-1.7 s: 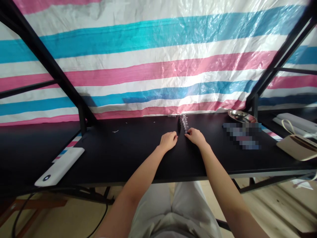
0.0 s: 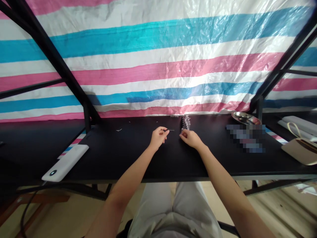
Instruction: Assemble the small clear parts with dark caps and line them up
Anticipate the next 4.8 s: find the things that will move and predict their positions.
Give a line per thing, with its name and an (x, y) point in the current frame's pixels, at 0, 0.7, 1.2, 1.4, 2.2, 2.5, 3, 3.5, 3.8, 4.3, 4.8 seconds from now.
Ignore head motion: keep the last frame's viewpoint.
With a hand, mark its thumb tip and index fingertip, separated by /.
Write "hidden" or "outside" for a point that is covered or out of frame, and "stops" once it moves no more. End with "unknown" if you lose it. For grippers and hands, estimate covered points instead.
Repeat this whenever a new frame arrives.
dark cap with thin wand: (167, 130) (168, 131) (168, 131) (167, 130) (170, 132) (171, 132) (169, 134) (161, 130) (147, 124) stops
small clear tube: (182, 134) (176, 133) (174, 135) (174, 133) (176, 131) (175, 131) (172, 133) (159, 131) (155, 130) (151, 129) (146, 127)
left hand: (169, 131)/(167, 131) (170, 132)/(168, 132) (170, 132)/(168, 132) (169, 131)/(167, 130) (170, 133)/(170, 133) (171, 134)/(170, 133) (173, 135)/(171, 134) (165, 130)/(164, 129) (149, 127)/(149, 128) (147, 129)/(147, 129) (147, 132)/(145, 131)
right hand: (181, 136)/(182, 136) (176, 139)/(177, 138) (175, 138)/(175, 138) (175, 137)/(175, 136) (178, 134)/(176, 130) (177, 134)/(175, 130) (175, 137)/(172, 133) (177, 137)/(173, 130) (180, 135)/(176, 130) (181, 132)/(178, 129) (194, 125)/(193, 127)

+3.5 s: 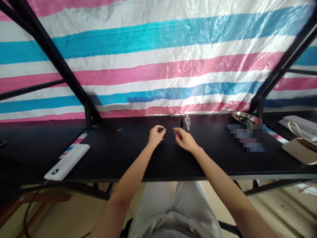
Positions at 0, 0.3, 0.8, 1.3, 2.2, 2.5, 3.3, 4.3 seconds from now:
dark cap with thin wand: (161, 130) (148, 124) stops
small clear tube: (159, 130) (156, 129) (151, 128) (147, 127) stops
dark cap with thin wand: hidden hidden hidden (182, 127) (182, 127) (179, 127) (166, 131) (165, 130)
small clear tube: hidden hidden hidden (189, 129) (188, 128) (188, 128) (176, 133) (175, 133)
left hand: (165, 130)/(164, 129) (150, 127)/(149, 128) (148, 129)/(147, 129) (148, 131)/(145, 130) (182, 131)/(184, 124) (179, 129)/(180, 127) (169, 131)/(168, 131) (169, 131)/(166, 131)
right hand: (177, 137)/(173, 130) (180, 134)/(176, 129) (182, 132)/(178, 129) (194, 125)/(193, 127) (187, 130)/(190, 130) (188, 129)/(189, 130) (178, 136)/(179, 136) (178, 136)/(177, 135)

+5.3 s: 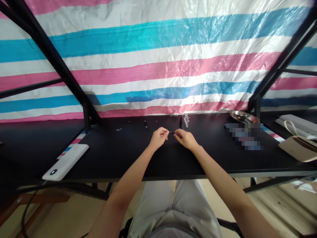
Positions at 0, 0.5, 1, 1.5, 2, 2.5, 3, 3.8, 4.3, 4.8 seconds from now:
dark cap with thin wand: (168, 132) (170, 132) (169, 133) (155, 126) (150, 124) stops
small clear tube: (174, 133) (174, 132) (172, 134) hidden hidden hidden hidden (151, 126) stops
left hand: (169, 132)/(168, 133) (171, 132)/(169, 132) (173, 135)/(171, 134) (157, 129)/(157, 129) (152, 126)/(151, 127) (152, 126)/(151, 128) (152, 127)/(151, 128) (174, 131)/(175, 130) (181, 130)/(182, 121) (177, 129)/(177, 128)
right hand: (176, 135)/(175, 134) (175, 135)/(175, 133) (173, 137)/(172, 134) (174, 137)/(172, 136) (174, 136)/(172, 136) (174, 136)/(172, 136) (175, 136)/(172, 137) (187, 130)/(186, 131) (188, 128)/(189, 128) (186, 127)/(188, 126)

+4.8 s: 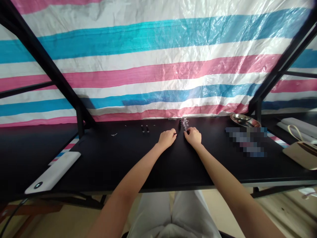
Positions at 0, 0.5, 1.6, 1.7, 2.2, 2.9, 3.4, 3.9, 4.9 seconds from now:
dark cap with thin wand: (175, 134) (164, 138) (165, 138) (165, 138) (168, 140) (168, 139) (164, 137) (156, 136) (153, 128)
small clear tube: (186, 130) (186, 130) (174, 139) (174, 139) (174, 138) (173, 137) (168, 138) hidden hidden
left hand: (176, 135)/(175, 134) (166, 140)/(165, 139) (166, 138)/(164, 138) (167, 139)/(164, 138) (170, 142)/(168, 140) (168, 141)/(167, 140) (169, 140)/(166, 138) (159, 137)/(157, 139) (155, 131)/(153, 131)
right hand: (185, 132)/(187, 131) (185, 131)/(187, 131) (175, 141)/(175, 141) (176, 142)/(176, 141) (175, 140)/(175, 140) (175, 139)/(172, 135) (171, 144)/(167, 136) (177, 141)/(172, 133) (178, 139)/(174, 136)

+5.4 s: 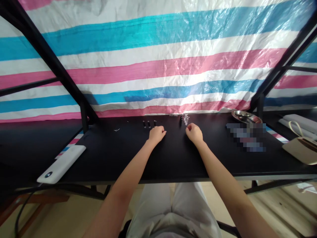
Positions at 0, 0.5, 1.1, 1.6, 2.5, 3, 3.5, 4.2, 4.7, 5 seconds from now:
dark cap with thin wand: (180, 124) (180, 124) (174, 126) (165, 130) (165, 129) (167, 131) (167, 131) (168, 131) (165, 129) (162, 128)
small clear tube: (186, 124) (186, 124) (187, 123) (187, 124) (175, 129) (173, 132) (172, 131) (171, 131) (169, 129) (165, 130)
left hand: (165, 132)/(164, 132) (178, 127)/(182, 119) (175, 127)/(173, 126) (167, 130)/(166, 131) (168, 129)/(166, 130) (169, 132)/(168, 131) (169, 133)/(168, 131) (170, 132)/(169, 131) (169, 131)/(168, 134) (166, 129)/(165, 133)
right hand: (187, 129)/(187, 129) (185, 125)/(188, 124) (185, 124)/(187, 124) (187, 125)/(187, 126) (177, 132)/(178, 132) (174, 133)/(174, 133) (174, 133)/(173, 131) (171, 134)/(171, 133) (171, 134)/(168, 130) (172, 135)/(168, 129)

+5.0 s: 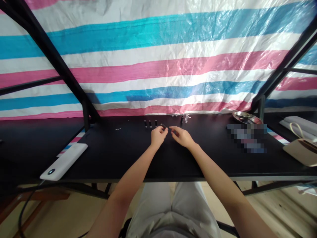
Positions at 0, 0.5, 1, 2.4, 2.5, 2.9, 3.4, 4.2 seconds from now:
small clear tube: (166, 129) (163, 127) hidden (161, 126) stops
dark cap with thin wand: hidden (181, 122) (181, 122) (181, 122) (181, 122) (181, 122) (181, 122) (171, 126)
left hand: (167, 128)/(166, 132) (164, 128)/(162, 128) (162, 127)/(161, 127) (167, 134)/(167, 136) (167, 134)/(168, 136) (167, 135)/(168, 136) (167, 135)/(168, 137) (170, 134)/(170, 127)
right hand: (173, 134)/(170, 128) (175, 133)/(171, 126) (175, 132)/(172, 126) (187, 120)/(187, 119) (188, 119)/(189, 118) (187, 116)/(188, 117) (184, 120)/(183, 119) (175, 127)/(174, 126)

